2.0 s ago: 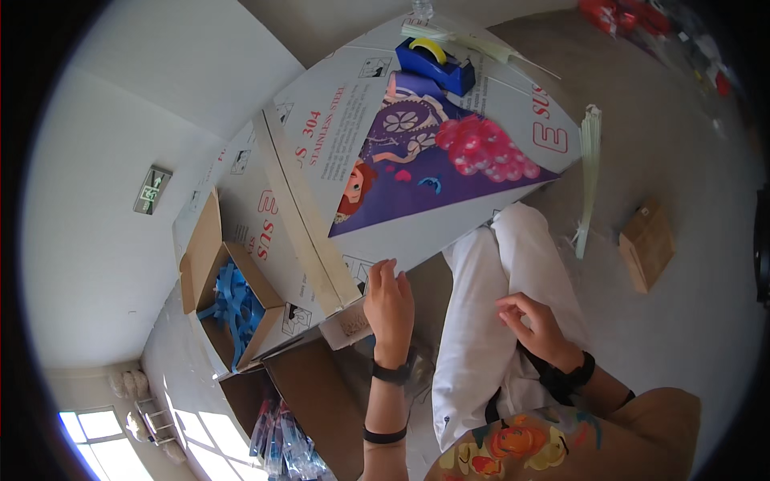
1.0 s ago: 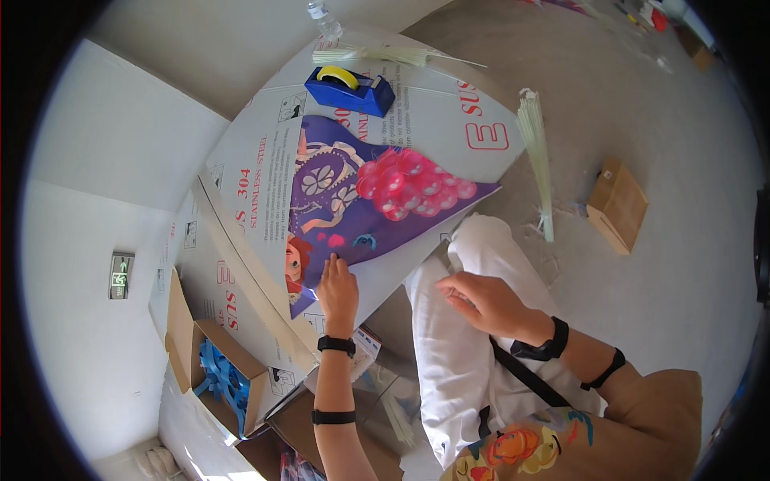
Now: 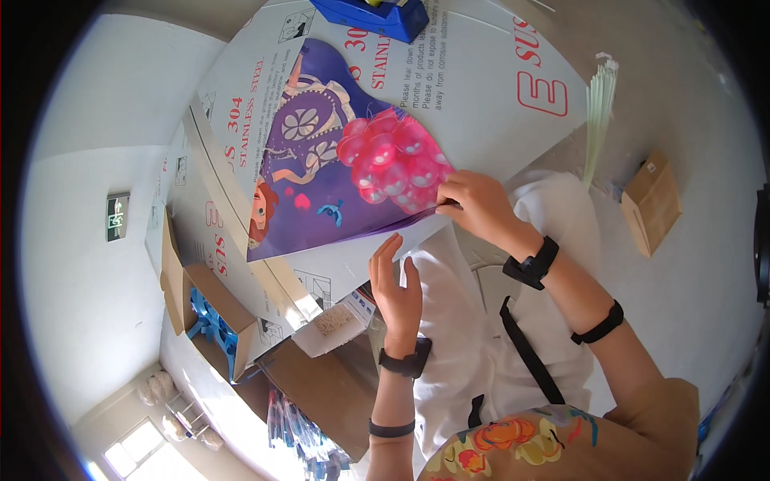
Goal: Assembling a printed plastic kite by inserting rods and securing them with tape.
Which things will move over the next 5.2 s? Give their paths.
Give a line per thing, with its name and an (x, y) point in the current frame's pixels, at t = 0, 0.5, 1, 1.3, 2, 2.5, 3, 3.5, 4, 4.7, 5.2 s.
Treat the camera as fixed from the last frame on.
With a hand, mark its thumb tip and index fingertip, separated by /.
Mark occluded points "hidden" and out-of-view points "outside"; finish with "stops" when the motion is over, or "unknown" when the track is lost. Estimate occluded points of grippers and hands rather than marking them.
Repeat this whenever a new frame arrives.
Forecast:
purple princess kite sheet: (331, 168) (350, 163) (348, 158) (351, 162) (346, 178) (325, 204) (168, 349) (332, 378) (359, 390) (355, 395) (344, 416)
left hand: (408, 261)/(399, 239) (410, 254)/(407, 237) (422, 217)/(421, 211) (427, 219)/(421, 217) (432, 248)/(431, 245) (366, 247)/(375, 245) (184, 385)/(188, 353) (382, 386)/(386, 387) (414, 392)/(416, 400) (416, 417)/(429, 419) (421, 425)/(425, 424)
right hand: (443, 206)/(449, 202) (446, 209)/(449, 209) (443, 206)/(445, 202) (447, 191)/(448, 183) (446, 205)/(455, 198) (436, 257)/(433, 211) (427, 212)/(429, 179) (418, 434)/(391, 421) (433, 425)/(397, 408) (467, 422)/(458, 432) (469, 455)/(436, 435)

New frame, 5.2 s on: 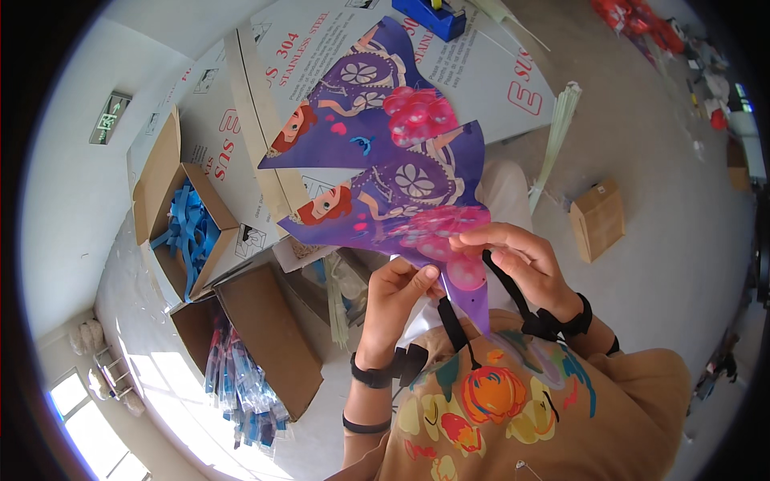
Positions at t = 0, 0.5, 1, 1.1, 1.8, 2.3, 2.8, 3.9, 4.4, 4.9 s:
purple princess kite sheet: (403, 204) (403, 213) (391, 176) (376, 166) (405, 107) (398, 122) (411, 117) (414, 123) stops
left hand: (434, 265)/(433, 273) (444, 279)/(439, 269) (343, 313)/(344, 315) (351, 315)/(346, 318) (481, 256)/(478, 259) (471, 220)/(463, 214) (395, 160)/(397, 145) (337, 197)/(321, 175) (332, 191)/(316, 175) (403, 157)/(395, 133)
right hand: (488, 265)/(467, 233) (455, 245)/(457, 239) (506, 21)/(502, 26) (490, 7)/(489, 13) (344, 16)/(342, 14) (411, 136)/(398, 113) (431, 165)/(426, 143) (484, 113)/(500, 91) (486, 110)/(507, 86) (404, 154)/(397, 131)

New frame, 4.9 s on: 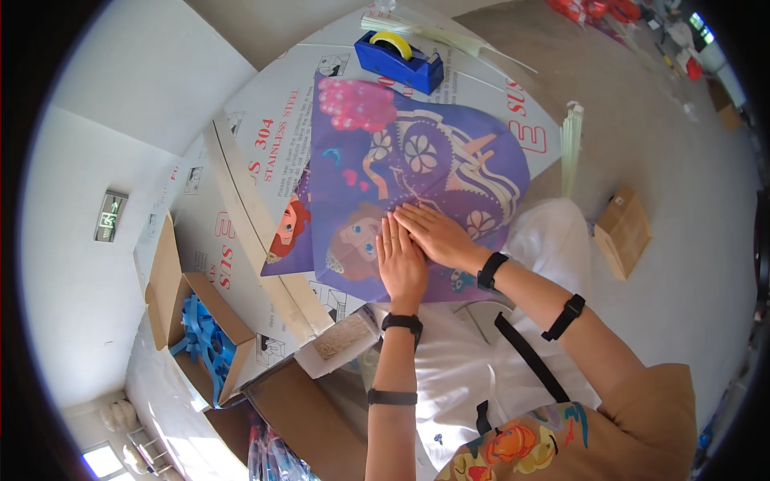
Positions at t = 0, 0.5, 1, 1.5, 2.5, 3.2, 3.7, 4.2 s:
thin white kite rod: hidden hidden hidden hidden hidden (416, 254) (553, 248) (643, 229)
left hand: (412, 239)/(398, 214) (361, 269)/(332, 255) (357, 270)/(322, 267) (339, 410)/(335, 409) outside/(429, 480) (392, 400)/(389, 385) (331, 350)/(331, 345) (353, 327)/(347, 324)
right hand: (414, 236)/(400, 213) (486, 160)/(497, 129) (497, 153)/(504, 123) (609, 199)/(599, 185) (620, 300)/(614, 291) (447, 354)/(433, 312) (537, 268)/(515, 267) (596, 309)/(574, 307)

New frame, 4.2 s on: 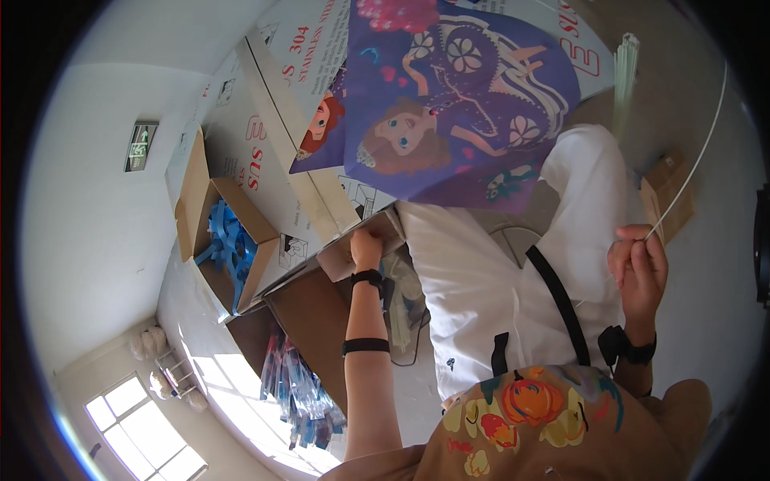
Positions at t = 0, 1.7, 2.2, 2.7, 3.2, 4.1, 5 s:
thin white kite rod: (698, 162) (486, 274) (485, 283) (487, 278) (486, 282) (449, 133) (442, 117)
left hand: (381, 235)/(375, 232) (356, 249)/(356, 251) (371, 263)/(368, 258) (374, 265)/(371, 261) (376, 265)/(374, 261) (374, 196)/(366, 190) (360, 177)/(335, 180)
right hand: (641, 241)/(618, 232) (568, 296)/(556, 281) (566, 299)/(553, 286) (570, 296)/(555, 283) (569, 299)/(555, 285) (480, 124)/(481, 124) (465, 103)/(461, 99)

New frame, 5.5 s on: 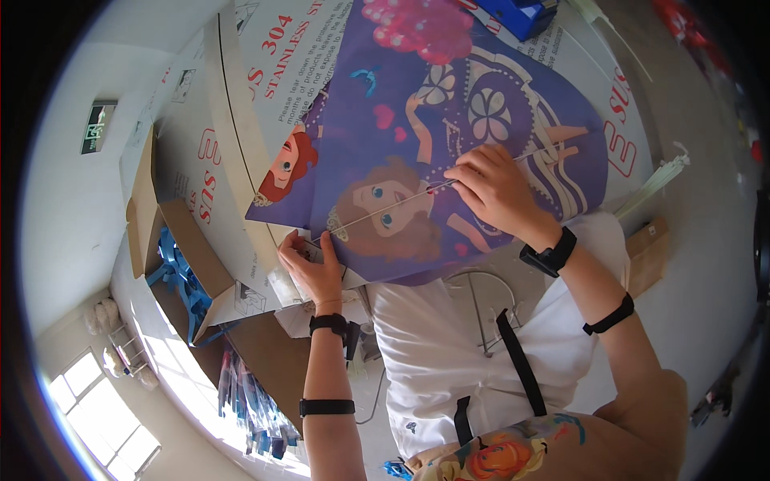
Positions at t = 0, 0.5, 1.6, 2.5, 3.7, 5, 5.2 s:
thin white kite rod: (443, 184) (451, 180) (459, 177) (474, 171) stops
left hand: (327, 233)/(299, 232) (321, 234)/(295, 233) (336, 242)/(311, 234) (410, 228)/(398, 190) unknown
right hand: (460, 182)/(458, 179) (440, 195)/(439, 194) (466, 187)/(459, 179) (536, 158)/(533, 148) (571, 154)/(566, 144) outside/(529, 1) outside

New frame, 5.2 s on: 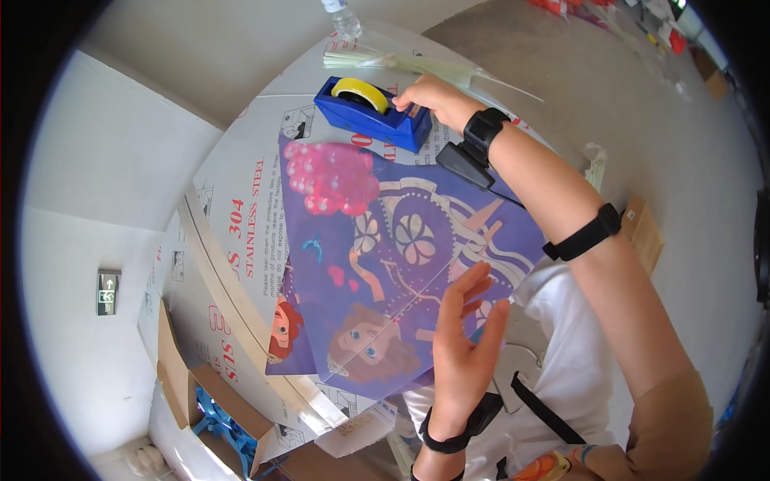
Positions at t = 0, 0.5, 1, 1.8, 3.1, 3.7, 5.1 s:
strip of clear tape: (391, 100) (408, 91) (561, 164) (536, 182) (410, 325) (413, 304) (410, 302)
left hand: (505, 304)/(482, 268) (561, 341)/(547, 295) (478, 178)/(476, 165) (401, 111)/(406, 119) (303, 409)/(306, 406) (315, 387)/(319, 389) (325, 380)/(326, 382)
right hand: (391, 99)/(398, 106) (421, 90)/(433, 102) (644, 216)/(635, 223) (627, 242)/(624, 244) (513, 240)/(521, 235) (495, 216)/(496, 207) (487, 217)/(493, 205)

